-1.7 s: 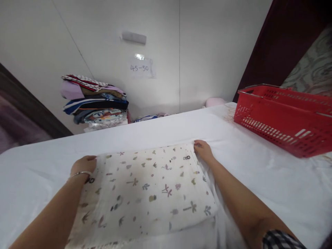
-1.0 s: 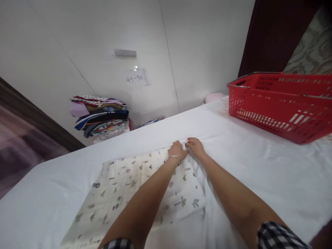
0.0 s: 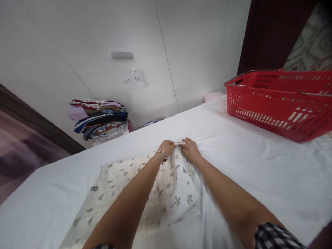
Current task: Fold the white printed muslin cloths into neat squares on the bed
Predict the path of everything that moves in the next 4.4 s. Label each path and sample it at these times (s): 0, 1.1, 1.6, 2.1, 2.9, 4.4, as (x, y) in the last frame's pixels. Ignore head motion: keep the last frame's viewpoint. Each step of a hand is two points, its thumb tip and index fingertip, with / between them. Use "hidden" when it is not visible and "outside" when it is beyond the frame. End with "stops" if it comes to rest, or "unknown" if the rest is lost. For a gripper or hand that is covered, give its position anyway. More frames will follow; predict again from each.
white printed muslin cloth: (134, 187) (136, 186) (138, 187) (139, 189) (139, 188) (134, 197)
left hand: (174, 147)/(176, 148) (182, 146)/(184, 147) (182, 158)/(180, 148) (183, 161)/(180, 151) (185, 167)/(182, 155) (172, 226)/(176, 210)
right hand: (183, 149)/(179, 147) (185, 146)/(180, 143) (184, 145)/(185, 147) (177, 148)/(180, 150) (178, 148)/(181, 149) (193, 218)/(194, 209)

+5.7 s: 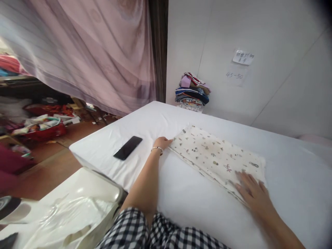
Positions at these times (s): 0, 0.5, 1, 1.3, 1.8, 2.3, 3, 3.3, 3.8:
left hand: (171, 140)/(168, 143) (172, 137)/(170, 139) (172, 142)/(171, 136) (172, 143)/(171, 136) (172, 145)/(170, 139) (172, 143)/(171, 136) (170, 146)/(167, 142) (173, 147)/(170, 146) (171, 157)/(169, 152)
right hand: (238, 187)/(238, 174) (224, 186)/(221, 179) (212, 172)/(208, 172) (211, 174)/(207, 174) (209, 176)/(206, 172) (210, 175)/(206, 173) (208, 179)/(205, 172) (220, 179)/(209, 170) (220, 189)/(210, 184)

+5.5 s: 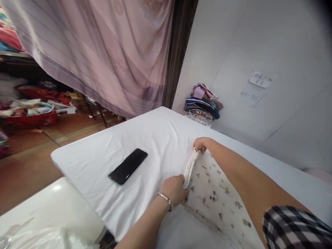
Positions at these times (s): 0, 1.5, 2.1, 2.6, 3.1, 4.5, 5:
white printed muslin cloth: (218, 195) (225, 198) stops

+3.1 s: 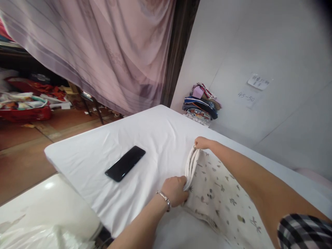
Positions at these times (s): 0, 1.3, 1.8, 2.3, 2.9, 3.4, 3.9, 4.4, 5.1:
white printed muslin cloth: (222, 196) (219, 196) (220, 195) (215, 196) (231, 197) (221, 188) (212, 184) (218, 188) (233, 198)
left hand: (184, 193)/(183, 189) (184, 192)/(183, 188) (184, 192)/(184, 188) (182, 191)/(178, 186) (180, 187)/(174, 187) (174, 175)/(166, 175) (172, 171)/(165, 170) unknown

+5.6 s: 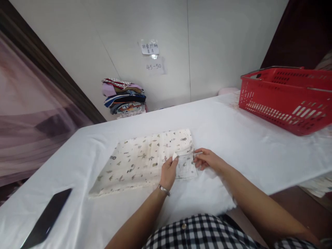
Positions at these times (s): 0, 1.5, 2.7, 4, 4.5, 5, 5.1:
left hand: (177, 158)/(179, 163) (188, 172)/(192, 162) (191, 177)/(191, 166) (175, 159)/(176, 154) (187, 171)/(190, 163) (190, 173)/(193, 168) (193, 176)/(196, 171)
right hand: (196, 155)/(195, 153) (195, 167)/(194, 167) (195, 164)/(195, 166) (194, 166)/(201, 169) (195, 168)/(197, 169) (198, 164)/(194, 169) (196, 165)/(193, 171)

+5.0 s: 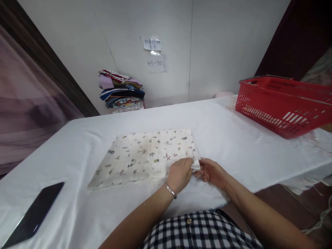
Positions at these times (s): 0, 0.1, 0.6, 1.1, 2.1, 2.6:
white printed muslin cloth: (148, 155) (150, 154) (156, 156) (159, 157) (155, 155) (150, 114)
left hand: (191, 169)/(194, 164) (193, 172)/(196, 167) (167, 174)/(172, 169) (117, 186)/(126, 173) (104, 171)/(105, 174) (96, 100)/(96, 99)
right hand: (199, 160)/(194, 165) (197, 161)/(193, 167) (197, 166)/(197, 169) (198, 168)/(199, 171) (198, 162)/(197, 163) (193, 97)/(191, 98)

